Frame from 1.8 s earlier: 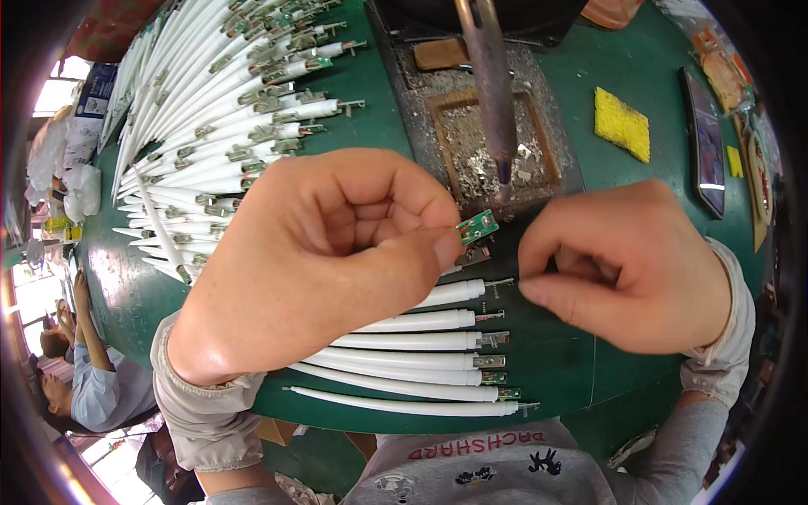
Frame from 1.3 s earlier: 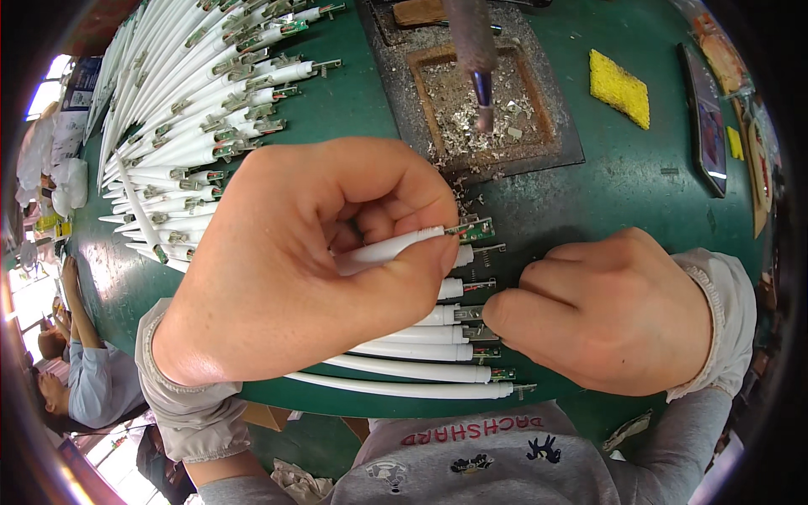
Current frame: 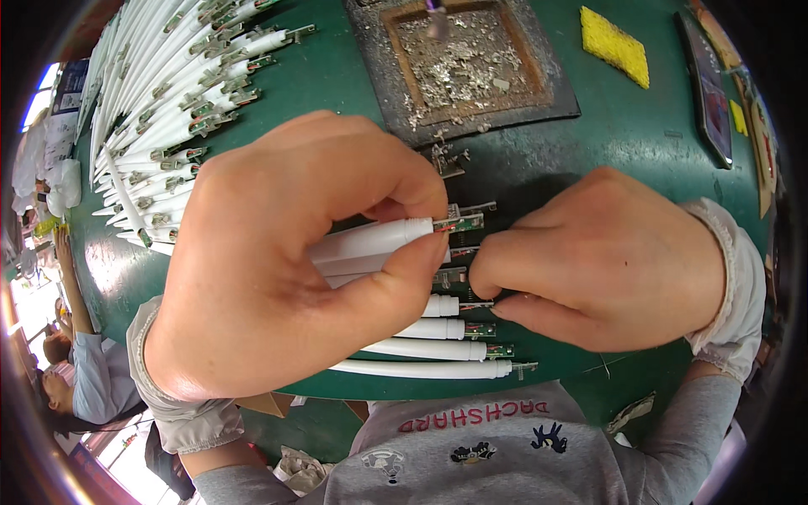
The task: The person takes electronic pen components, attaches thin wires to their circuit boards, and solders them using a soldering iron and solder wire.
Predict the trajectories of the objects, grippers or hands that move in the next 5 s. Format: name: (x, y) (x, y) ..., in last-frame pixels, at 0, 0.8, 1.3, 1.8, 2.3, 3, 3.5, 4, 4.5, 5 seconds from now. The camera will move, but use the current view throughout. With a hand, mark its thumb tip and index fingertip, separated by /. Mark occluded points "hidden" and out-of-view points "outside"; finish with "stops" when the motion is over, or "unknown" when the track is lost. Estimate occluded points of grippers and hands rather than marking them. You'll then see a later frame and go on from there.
bunch of white pen components: (410, 331) (371, 351) (332, 436) (342, 306) (338, 299) hidden hidden hidden hidden hidden
yellow sponge: (615, 47) (615, 47) (615, 47) (615, 47) (615, 47) (609, 41) (606, 52) (446, 101) (460, 67) (620, 29)
thin solder wire: (603, 364) (604, 327) (576, 326) (610, 251) (622, 230) (673, 246) (680, 234) (640, 373) (652, 268) (610, 287)
white pen component with circuit board: hidden hidden hidden hidden hidden (189, 256) (220, 251) (219, 254) (219, 283) (352, 280)
left hand: (395, 253)/(405, 220) (399, 367)/(444, 274) (338, 441)/(338, 402) (349, 320)/(341, 307) (343, 306)/(331, 294) (197, 273)/(182, 257) (270, 248)/(260, 228) (283, 263)/(273, 238) (299, 301)/(309, 274) (385, 300)/(393, 254)
right hand: (530, 301)/(516, 283) (540, 302)/(549, 281) (540, 260)/(545, 242) (603, 172)/(610, 147) (622, 131)/(623, 122) (636, 97)/(631, 61) (641, 90)/(654, 76) (573, 167)/(556, 103) (540, 90)/(567, 87) (651, 107)/(666, 89)

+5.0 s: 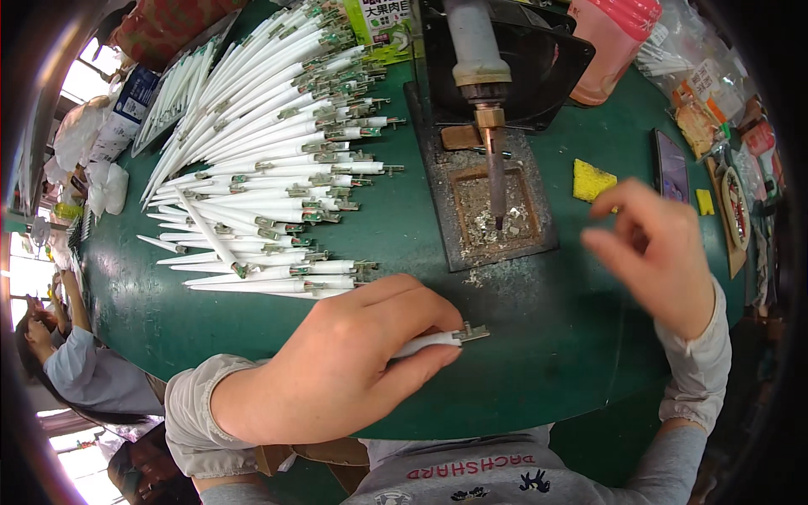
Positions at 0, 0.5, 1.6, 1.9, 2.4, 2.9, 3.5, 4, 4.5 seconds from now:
thin solder wire: (567, 342) (543, 354) (557, 366) (546, 353) (550, 356) (560, 330) (553, 327) stops
white pen component with circuit board: (423, 342) (455, 321) (458, 311) (470, 307) (457, 313) (466, 264) (477, 244) (468, 249) (474, 257)
left hand: (442, 355)/(450, 328) (480, 340)/(482, 314) (488, 327)/(484, 311) (482, 327)/(478, 312) (481, 328)/(480, 314) (482, 278)/(472, 270) (486, 258)/(474, 250) (489, 262)/(472, 256) (488, 276)/(475, 269)
right hand: (606, 233)/(617, 219) (531, 322)/(528, 300) (544, 327)/(522, 305) (537, 325)/(520, 295) (521, 314)/(521, 293) (538, 280)/(552, 266) (538, 263)/(547, 248) (533, 279)/(541, 238) (524, 285)/(523, 246)

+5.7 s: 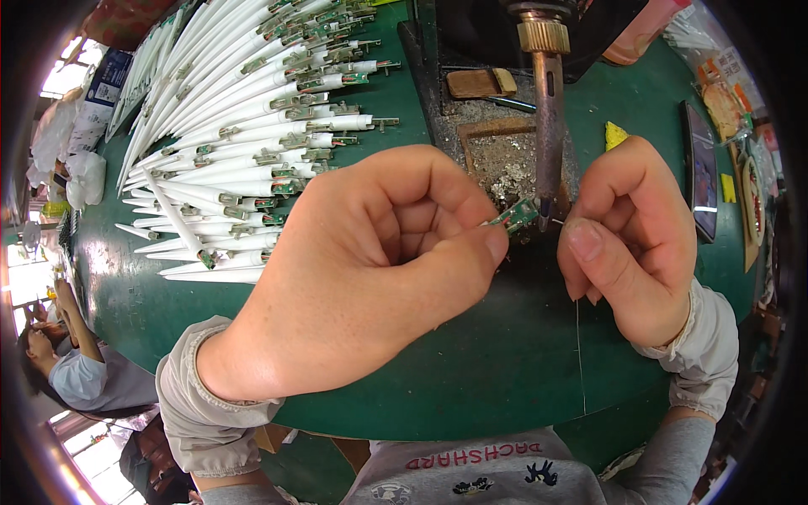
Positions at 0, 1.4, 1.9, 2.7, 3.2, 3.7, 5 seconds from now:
thin solder wire: (578, 328) (559, 369) (570, 380) (537, 367) (552, 359) (559, 367) (559, 368)
white pen component with circuit board: (486, 226) (385, 377) stops
white pen component with circuit board: hidden (277, 189) (447, 332) (451, 325) (452, 314) (460, 318) (464, 317)
left hand: (496, 237)/(480, 224) (245, 202)/(264, 169) (474, 353)/(483, 319) (481, 337)/(484, 313) (484, 330)/(484, 305) (490, 337)/(494, 308) (491, 335)/(494, 307)
right hand: (578, 240)/(595, 208) (545, 355)/(546, 349) (549, 324)/(555, 297) (560, 337)/(539, 312) (558, 324)/(549, 297) (562, 327)/(547, 305) (561, 320)/(546, 306)

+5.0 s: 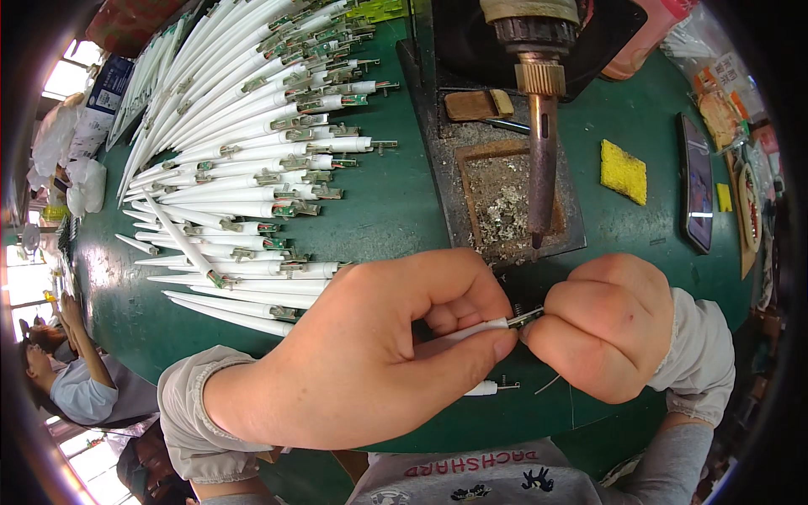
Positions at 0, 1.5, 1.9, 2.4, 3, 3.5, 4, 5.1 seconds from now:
thin solder wire: (552, 383) (573, 348) (577, 373) (575, 362) (573, 363) (581, 369) (579, 364) (572, 348)
white pen component with circuit board: (461, 335) (467, 274) (465, 300) (451, 308) (451, 313) (454, 313) (449, 308) (482, 272)
left hand: (486, 352)/(490, 325) (500, 285)/(487, 266) (497, 322)/(492, 295) (482, 317)/(483, 293) (479, 321)/(480, 295) (480, 327)/(483, 294) (476, 314)/(475, 294) (489, 291)/(478, 276)
right hand: (554, 335)/(539, 324) (557, 280)/(571, 253) (541, 294)/(546, 280) (554, 295)/(555, 257) (550, 303)/(554, 270) (539, 297)/(553, 286) (549, 306)/(561, 266) (565, 280)/(579, 256)

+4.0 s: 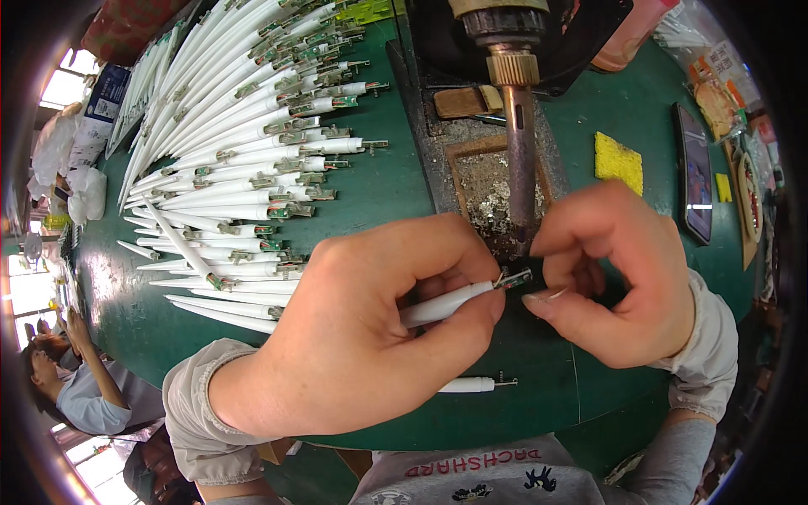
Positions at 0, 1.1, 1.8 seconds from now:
thin solder wire: (574, 360) (567, 344) (536, 352)
white pen component with circuit board: (442, 306) (472, 268) (376, 334)
left hand: (470, 311)/(468, 290) (479, 287)/(469, 273) (460, 334)/(482, 304)
right hand: (543, 301)/(553, 261) (558, 275)/(572, 251) (537, 322)/(522, 308)

